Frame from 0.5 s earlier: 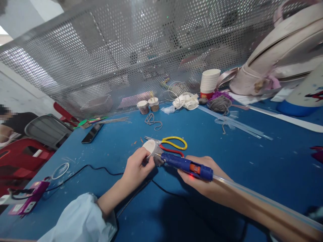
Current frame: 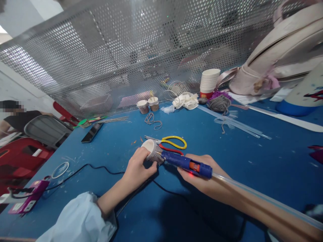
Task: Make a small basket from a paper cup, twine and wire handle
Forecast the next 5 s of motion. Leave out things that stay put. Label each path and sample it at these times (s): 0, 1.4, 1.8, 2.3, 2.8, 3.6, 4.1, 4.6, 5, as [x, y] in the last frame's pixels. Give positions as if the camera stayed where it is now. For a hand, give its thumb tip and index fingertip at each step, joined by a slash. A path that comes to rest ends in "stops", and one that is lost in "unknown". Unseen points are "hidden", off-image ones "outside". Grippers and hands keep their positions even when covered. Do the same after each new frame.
blue hot glue gun: [186, 164] [187, 162] [187, 161] [184, 158] [184, 158] [182, 159] [183, 161] [183, 171] [184, 172]
left hand: [154, 161]/[152, 162] [152, 160]/[153, 165] [149, 163]/[152, 163] [146, 152]/[150, 159] [150, 157]/[155, 160] stops
right hand: [179, 169]/[186, 175] [180, 166]/[183, 171] [180, 165]/[182, 170] [177, 164]/[184, 176] [175, 165]/[183, 177] [173, 170]/[186, 182] [175, 171]/[187, 178] [178, 176]/[184, 182] [181, 177]/[184, 181]

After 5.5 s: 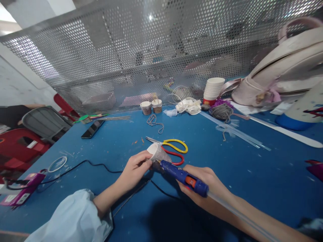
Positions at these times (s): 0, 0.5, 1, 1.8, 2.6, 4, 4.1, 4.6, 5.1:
twine-wrapped paper cup: [158, 155] [156, 157] [148, 151] [149, 148] [150, 146] [157, 149] stops
blue hot glue gun: [184, 177] [188, 170] [187, 171] [187, 169] [187, 164] [183, 159] stops
left hand: [153, 160]/[155, 166] [154, 158]/[152, 165] [150, 158]/[148, 162] [152, 157]/[153, 159] [156, 152]/[152, 155] [151, 153]/[156, 155] [151, 153]/[156, 156] [154, 155]/[158, 158] [154, 155]/[159, 157]
right hand: [181, 184]/[181, 185] [180, 173]/[190, 183] [180, 173]/[188, 183] [180, 172]/[188, 181] [181, 168]/[182, 173] [174, 166]/[184, 179] [174, 166]/[183, 179] [174, 165]/[183, 179] [174, 168]/[188, 182]

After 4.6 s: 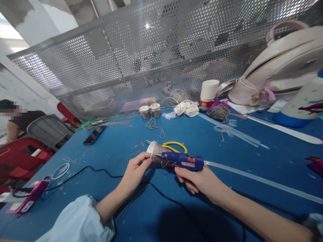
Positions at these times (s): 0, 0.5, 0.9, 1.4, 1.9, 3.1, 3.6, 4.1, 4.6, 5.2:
blue hot glue gun: [182, 161] [182, 163] [180, 168] [180, 172] [182, 168] [183, 169] [181, 174] [182, 173] [183, 169] [183, 170]
right hand: [173, 168]/[182, 180] [173, 170]/[188, 184] [175, 174]/[180, 181] [174, 175]/[181, 183] [176, 172]/[185, 180] [175, 173]/[183, 181] [175, 175]/[181, 185] [175, 175]/[181, 184] [176, 172]/[185, 182] [177, 173]/[184, 182]

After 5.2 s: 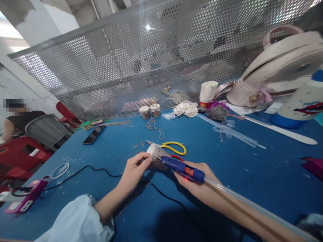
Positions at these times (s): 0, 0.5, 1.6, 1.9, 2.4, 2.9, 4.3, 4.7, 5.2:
twine-wrapped paper cup: [157, 156] [158, 157] [156, 157] [153, 156] [147, 154] [148, 155] [150, 157] [151, 156] [153, 155]
left hand: [152, 158]/[154, 162] [153, 159]/[154, 164] [151, 158]/[152, 164] [148, 158]/[146, 165] [148, 160]/[146, 165] [152, 166]/[149, 164] [143, 170]/[150, 160] [150, 163]/[152, 165] [155, 165]/[153, 166]
right hand: [176, 172]/[183, 181] [176, 172]/[185, 181] [177, 172]/[185, 180] [178, 168]/[184, 175] [178, 168]/[186, 176] [178, 167]/[179, 174] stops

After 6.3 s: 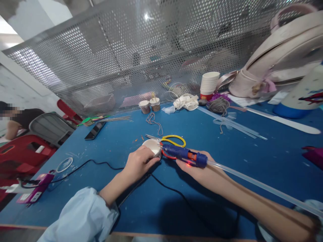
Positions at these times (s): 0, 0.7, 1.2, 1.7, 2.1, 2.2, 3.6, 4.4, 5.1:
blue hot glue gun: [184, 155] [187, 152] [188, 150] [188, 149] [190, 146] [189, 149] [178, 158] [179, 160] [180, 163]
left hand: [159, 159]/[156, 159] [130, 140]/[133, 142] [131, 140]/[128, 148] [145, 145]/[145, 141] [150, 150]/[151, 154] [147, 147]/[148, 151] [154, 151]/[156, 149] [154, 151]/[155, 149] [153, 151]/[155, 151]
right hand: [176, 159]/[175, 161] [177, 156]/[183, 162] [179, 154]/[186, 161] [180, 153]/[183, 158] [180, 153]/[187, 165] [180, 154]/[183, 163] [174, 162]/[177, 168] [174, 164]/[179, 171] [175, 165]/[180, 173]

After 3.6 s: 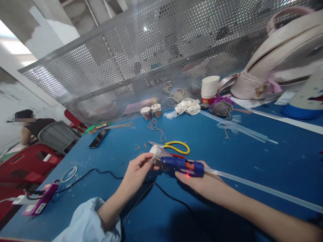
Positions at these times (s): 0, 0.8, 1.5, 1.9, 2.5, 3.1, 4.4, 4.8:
blue hot glue gun: [182, 166] [183, 169] [183, 172] [182, 175] [185, 172] [187, 166] [183, 165] [183, 166]
left hand: [156, 159]/[159, 157] [157, 160]/[158, 157] [155, 159]/[157, 160] [155, 160]/[157, 160] [153, 157]/[153, 160] [158, 164]/[158, 162] [151, 156]/[153, 158] [154, 158]/[157, 161]
right hand: [177, 171]/[181, 178] [177, 173]/[183, 181] [179, 174]/[184, 183] [179, 180]/[183, 185] [178, 175]/[183, 182] [180, 172]/[185, 177] [177, 173]/[187, 183] [178, 173]/[185, 179]

